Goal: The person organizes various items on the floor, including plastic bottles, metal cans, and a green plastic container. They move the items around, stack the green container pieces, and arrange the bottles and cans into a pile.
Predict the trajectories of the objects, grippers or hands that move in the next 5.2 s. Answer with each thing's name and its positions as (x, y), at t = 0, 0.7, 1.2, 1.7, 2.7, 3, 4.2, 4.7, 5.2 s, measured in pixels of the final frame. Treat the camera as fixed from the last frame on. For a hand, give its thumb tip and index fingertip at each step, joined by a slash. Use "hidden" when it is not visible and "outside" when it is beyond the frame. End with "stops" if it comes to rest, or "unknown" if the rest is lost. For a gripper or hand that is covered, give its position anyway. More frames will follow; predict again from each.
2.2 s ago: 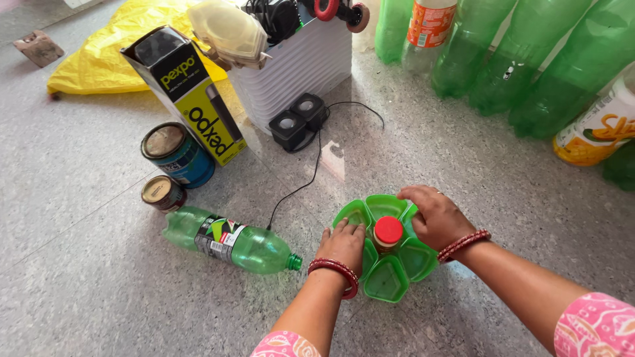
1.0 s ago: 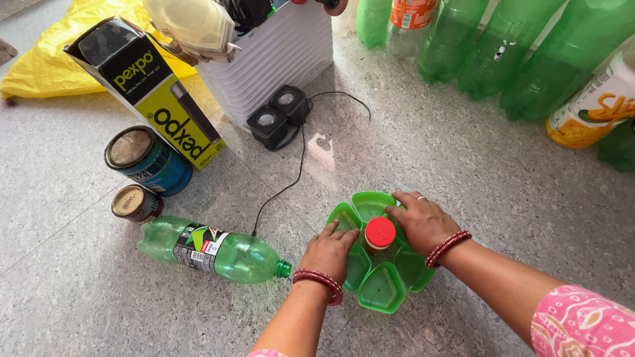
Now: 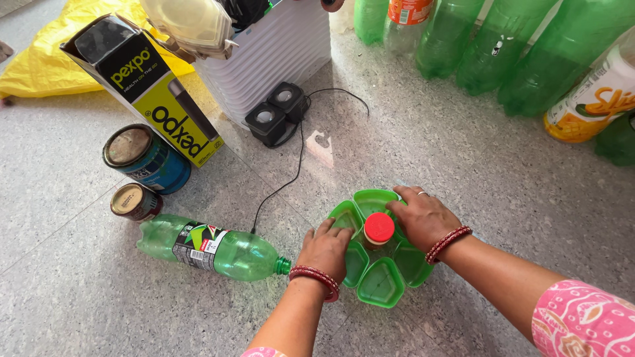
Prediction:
large green Mountain Dew bottle: (210, 249) (210, 249) (210, 249) (210, 249) (203, 248) (203, 247) (336, 28) outside outside
left hand: (337, 253)/(350, 229) (373, 284)/(352, 236) (370, 257)/(328, 207) (299, 231)/(280, 191) (275, 268)/(281, 260) (278, 261)/(288, 244) outside outside (345, 63)/(302, 11)
right hand: (399, 216)/(389, 207) (410, 256)/(387, 203) (401, 210)/(402, 185) (367, 225)/(353, 191) (359, 227)/(352, 199) (360, 225)/(353, 196) (320, 100)/outside outside outside

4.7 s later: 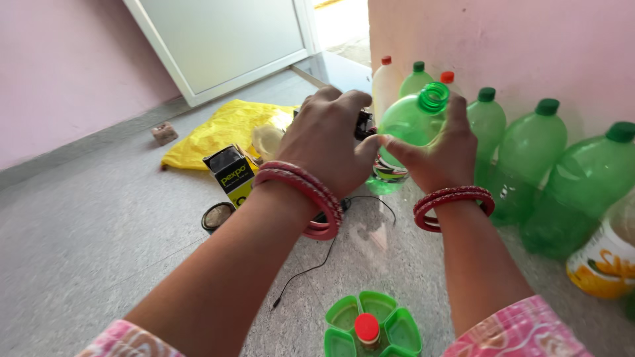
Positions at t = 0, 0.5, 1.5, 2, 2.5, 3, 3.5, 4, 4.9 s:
large green Mountain Dew bottle: (405, 139) (386, 162) (250, 203) (205, 255) outside hidden hidden hidden hidden
left hand: (379, 141)/(366, 100) (330, 212)/(315, 181) (305, 219)/(307, 175) (351, 302)/(399, 249) outside unknown
right hand: (385, 139)/(433, 97) (373, 165)/(412, 128) (292, 225)/(303, 183) (382, 289)/(409, 265) outside unknown

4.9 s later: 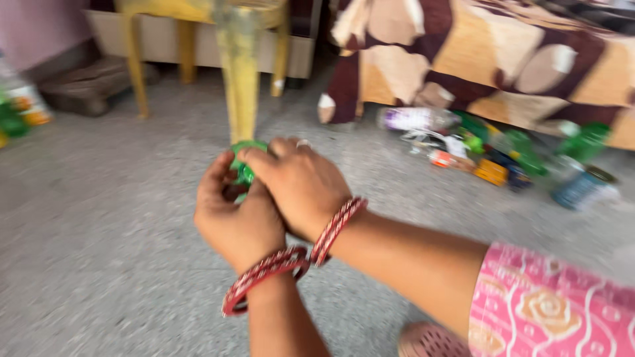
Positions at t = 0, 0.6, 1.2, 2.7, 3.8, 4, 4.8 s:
large green Mountain Dew bottle: (248, 164) (347, 133) (436, 188) (420, 140) (355, 155) (363, 155) (363, 155)
left hand: (259, 172)/(232, 153) (331, 137)/(315, 130) (435, 179)/(406, 166) (429, 171)/(427, 164) (372, 202)/(369, 202) (376, 200)/(379, 195) (461, 163)/(446, 147)
right hand: (264, 178)/(247, 155) (385, 159)/(393, 124) (456, 169)/(452, 157) (479, 171)/(464, 157) (440, 173)/(427, 166) (444, 166)/(430, 158) (484, 136)/(481, 124)

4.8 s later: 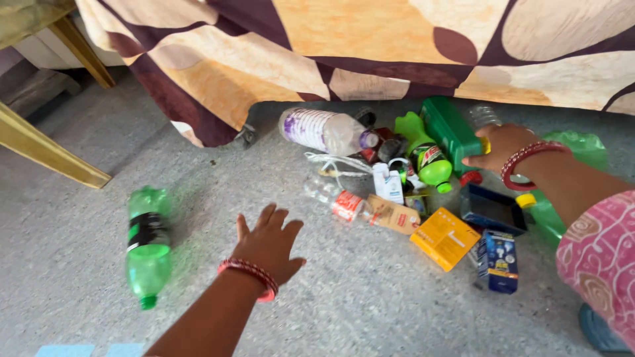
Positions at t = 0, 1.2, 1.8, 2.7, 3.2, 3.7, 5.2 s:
large green Mountain Dew bottle: (149, 243) (35, 283) (30, 257) (198, 182) (197, 193) (197, 193) (222, 187)
clear bottle with yellow label: (493, 134) hidden (329, 126) (128, 181) (113, 203) (120, 216) (120, 216)
flat orange box: (446, 238) (446, 238) (446, 238) (446, 238) (446, 238) (446, 238) (378, 239)
dark blue plastic tray: (492, 209) (492, 209) (492, 209) (492, 209) (492, 209) (492, 209) (404, 192)
left hand: (301, 265)/(298, 223) (67, 340)/outside (78, 254)/(16, 268) (215, 226)/(184, 208) (170, 211)/(153, 216) (173, 234)/(157, 228) (249, 239)/(220, 202)

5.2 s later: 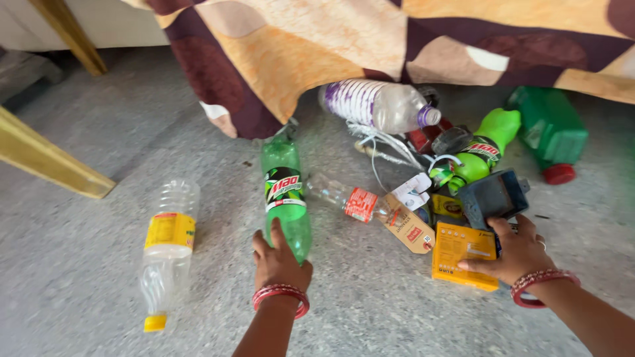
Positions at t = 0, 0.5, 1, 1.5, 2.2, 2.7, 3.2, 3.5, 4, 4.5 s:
large green Mountain Dew bottle: (286, 198) (242, 220) stops
clear bottle with yellow label: (169, 248) (130, 247) (188, 230) (196, 238) stops
flat orange box: (464, 256) (382, 270) (299, 303) (298, 330) stops
dark blue plastic tray: (493, 198) (393, 205) (307, 231) (293, 247) stops
small blue carton: hidden hidden (332, 253) (354, 319) stops
small clear bottle with red label: (359, 204) (311, 186) (278, 178) (285, 178) stops
brown cardboard tag: (408, 224) (341, 231) (275, 241) hidden hidden hidden hidden hidden hidden hidden
small white carton: (412, 190) (349, 201) (288, 208) stops
open light blue tin can: hidden hidden hidden hidden outside (563, 254) (374, 264) (369, 256) (373, 249) (387, 283)
left hand: (310, 261)/(270, 215) (154, 294)/(97, 275) (214, 284)/(164, 260) (219, 263)/(159, 241) (398, 262)/(368, 206) (350, 263)/(312, 213) (370, 257)/(332, 213) (392, 290)/(372, 240) (396, 270)/(363, 228) (349, 207)/(339, 207)
right hand: (466, 269)/(493, 222) (388, 283)/(401, 224) (317, 315)/(318, 251) (379, 275)/(377, 213) outside (552, 268)/(568, 260) (393, 285)/(394, 247) (616, 259)/outside outside (560, 207)/outside

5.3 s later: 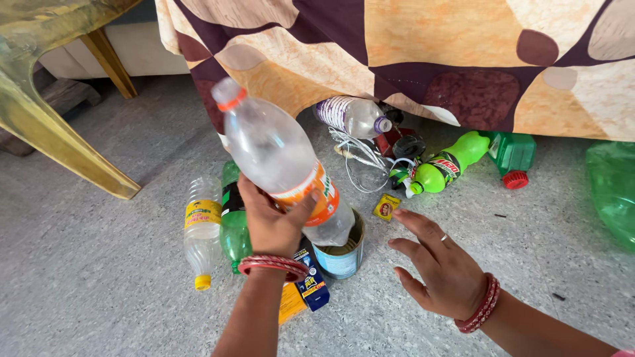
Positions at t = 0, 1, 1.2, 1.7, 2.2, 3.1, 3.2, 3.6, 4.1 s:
large clear bottle with orange label: (286, 169) (331, 207) stops
dented green bottle without label: (613, 190) (613, 190) (613, 190) (626, 198) (612, 201) (459, 180) (436, 173) (400, 198) (379, 210)
left hand: (316, 195)/(262, 160) (464, 235)/(430, 171) (468, 258)/(455, 202) (425, 253)/(416, 203) (413, 253)/(404, 202) (425, 250)/(415, 194) (424, 250)/(411, 192) (412, 254)/(399, 200) (418, 261)/(408, 209)
right hand: (395, 270)/(394, 242) (541, 231)/(561, 199) (608, 270)/(632, 236) (608, 280)/(623, 247) (565, 250)/(586, 240) (466, 151)/(476, 140) (453, 152)/(465, 141) (436, 206)/(445, 195) (416, 249)/(411, 215)

